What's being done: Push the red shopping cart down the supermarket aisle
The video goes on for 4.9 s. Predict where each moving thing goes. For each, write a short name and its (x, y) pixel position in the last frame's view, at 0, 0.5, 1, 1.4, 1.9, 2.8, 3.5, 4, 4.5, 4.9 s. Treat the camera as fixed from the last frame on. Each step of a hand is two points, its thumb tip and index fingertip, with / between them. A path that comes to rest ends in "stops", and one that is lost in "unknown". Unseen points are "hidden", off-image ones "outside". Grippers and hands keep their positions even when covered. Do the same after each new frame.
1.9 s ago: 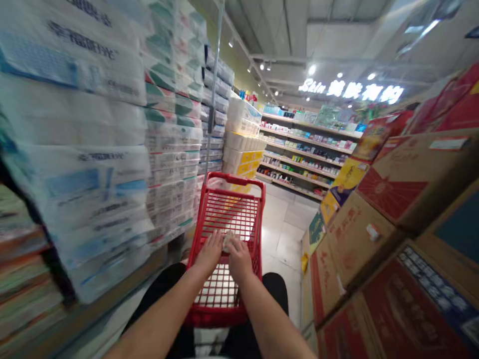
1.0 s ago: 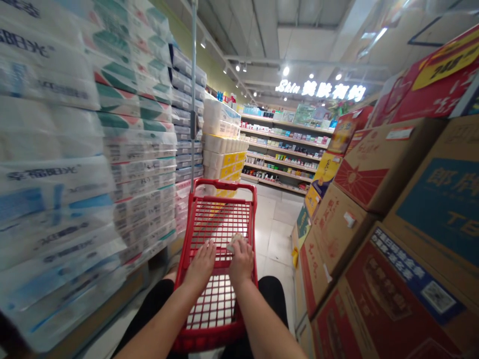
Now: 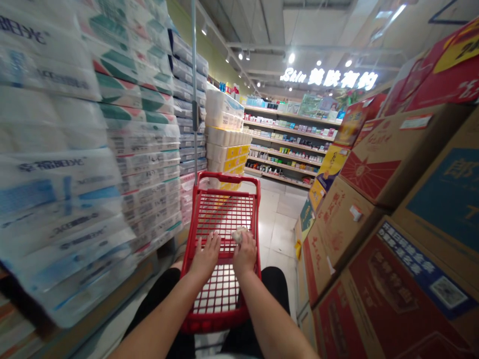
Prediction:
crumpled white cloth: (239, 235) (225, 243) (231, 239) (228, 240) (231, 239) (234, 238) (230, 241) (233, 237) stops
left hand: (213, 252)/(222, 238) (213, 254)/(222, 240) (208, 258)/(220, 239) (211, 260)/(222, 242) (220, 253)/(227, 247) stops
right hand: (240, 248)/(239, 233) (232, 254)/(228, 235) (234, 249)/(232, 236) (232, 251)/(226, 239) (234, 249)/(230, 236) (238, 248)/(233, 236) (232, 250)/(225, 242) (232, 248)/(230, 236) (230, 249)/(226, 238) (236, 247)/(230, 237)

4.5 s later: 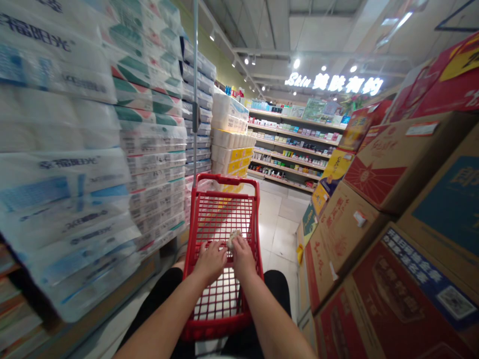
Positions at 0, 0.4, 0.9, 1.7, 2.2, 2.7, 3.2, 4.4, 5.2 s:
right hand: (234, 250)/(230, 239) (239, 249)/(234, 238) (237, 254)/(229, 244) (240, 251)/(234, 240) (231, 254)/(225, 246) (239, 250)/(234, 240) (238, 253)/(233, 242) (234, 255)/(226, 248) (242, 252)/(236, 242)

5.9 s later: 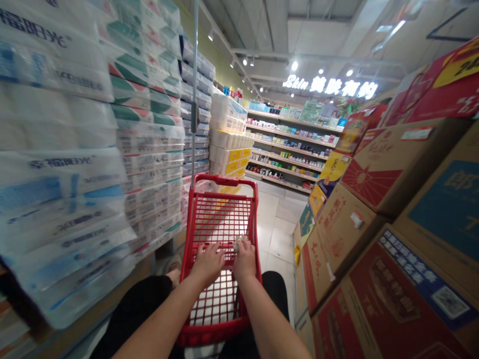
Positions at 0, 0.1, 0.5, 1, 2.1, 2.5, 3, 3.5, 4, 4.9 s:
crumpled white cloth: (238, 243) (237, 244) (237, 243) (230, 247) (227, 240) (228, 232) (230, 235) (226, 234) (226, 233) (228, 215)
right hand: (241, 254)/(234, 243) (237, 256)/(229, 245) (238, 254)/(232, 244) (232, 259)/(224, 246) (229, 245)/(221, 238) (227, 239)/(224, 227) (233, 242)/(229, 230) (230, 240)/(225, 229) (229, 240)/(224, 229) (230, 220)/(224, 215)

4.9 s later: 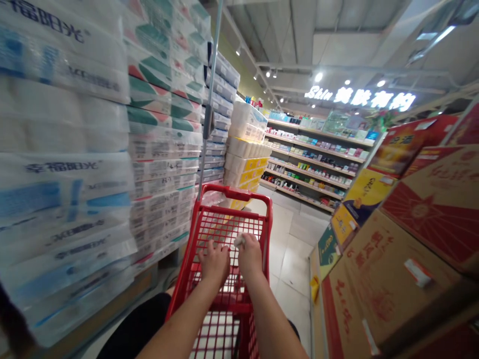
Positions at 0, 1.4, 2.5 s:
right hand: (242, 247)/(236, 240) (247, 245)/(244, 233) (236, 247)/(230, 238)

